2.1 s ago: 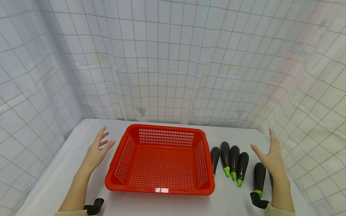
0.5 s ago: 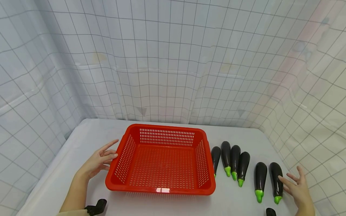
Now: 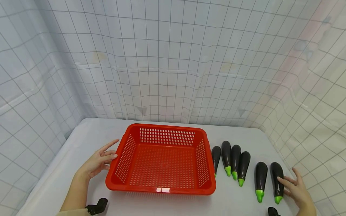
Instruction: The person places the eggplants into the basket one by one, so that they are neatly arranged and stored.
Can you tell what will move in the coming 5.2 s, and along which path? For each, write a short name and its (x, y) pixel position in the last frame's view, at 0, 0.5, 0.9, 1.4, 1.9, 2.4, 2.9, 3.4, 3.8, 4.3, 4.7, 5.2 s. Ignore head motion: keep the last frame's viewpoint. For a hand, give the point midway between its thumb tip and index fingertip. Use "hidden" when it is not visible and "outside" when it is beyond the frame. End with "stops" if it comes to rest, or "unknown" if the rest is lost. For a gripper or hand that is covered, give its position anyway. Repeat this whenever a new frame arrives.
dark purple eggplant with green stem: (277, 182) (277, 182) (276, 182) (273, 172) (263, 156) (248, 144) (226, 138) (201, 139) (179, 141) (160, 145) (150, 147) (141, 150)
right hand: (281, 171) (276, 172) (274, 173) (272, 165) (262, 151) (247, 139) (226, 131) (200, 131) (179, 131) (160, 136) (150, 138) (140, 142)

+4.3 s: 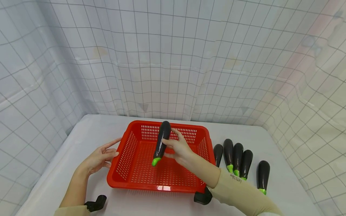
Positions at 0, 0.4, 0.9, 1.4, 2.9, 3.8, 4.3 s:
dark purple eggplant with green stem: (162, 143) (152, 145) (143, 148) (137, 151) (136, 159) stops
right hand: (162, 134) (151, 136) (142, 140) (136, 143) (135, 148) (140, 133) (157, 126)

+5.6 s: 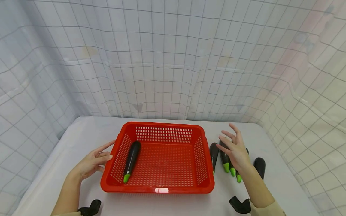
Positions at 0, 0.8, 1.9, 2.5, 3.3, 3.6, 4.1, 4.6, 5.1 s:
dark purple eggplant with green stem: (259, 172) (259, 172) (259, 172) (259, 172) (258, 176) (258, 175) (255, 165) (246, 154) (229, 146)
right hand: (219, 129) (256, 142) (264, 160) (260, 163) (256, 163) (256, 162) (256, 154) (248, 142) (230, 132)

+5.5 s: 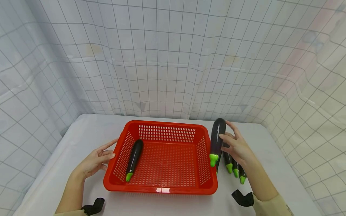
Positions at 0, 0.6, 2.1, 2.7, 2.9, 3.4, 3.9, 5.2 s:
dark purple eggplant with green stem: (217, 142) (190, 139) (153, 147) (147, 156) (147, 156) (146, 157) (146, 157) (146, 160)
right hand: (217, 128) (190, 124) (151, 134) (146, 142) (146, 143) (145, 145) stops

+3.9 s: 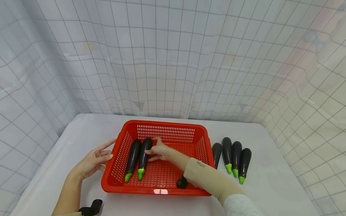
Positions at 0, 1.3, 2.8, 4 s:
right hand: (143, 145) (143, 147) (164, 118) (226, 116)

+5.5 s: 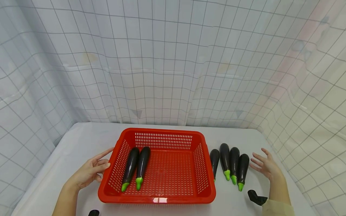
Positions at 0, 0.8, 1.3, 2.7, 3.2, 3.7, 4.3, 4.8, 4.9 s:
dark purple eggplant with green stem: (243, 171) (243, 171) (243, 171) (245, 170) (244, 160) (235, 146) (211, 139) (185, 140) (181, 141)
right hand: (252, 151) (244, 158) (242, 160) (242, 159) (243, 153) (237, 138) (212, 129) (186, 128) (181, 128)

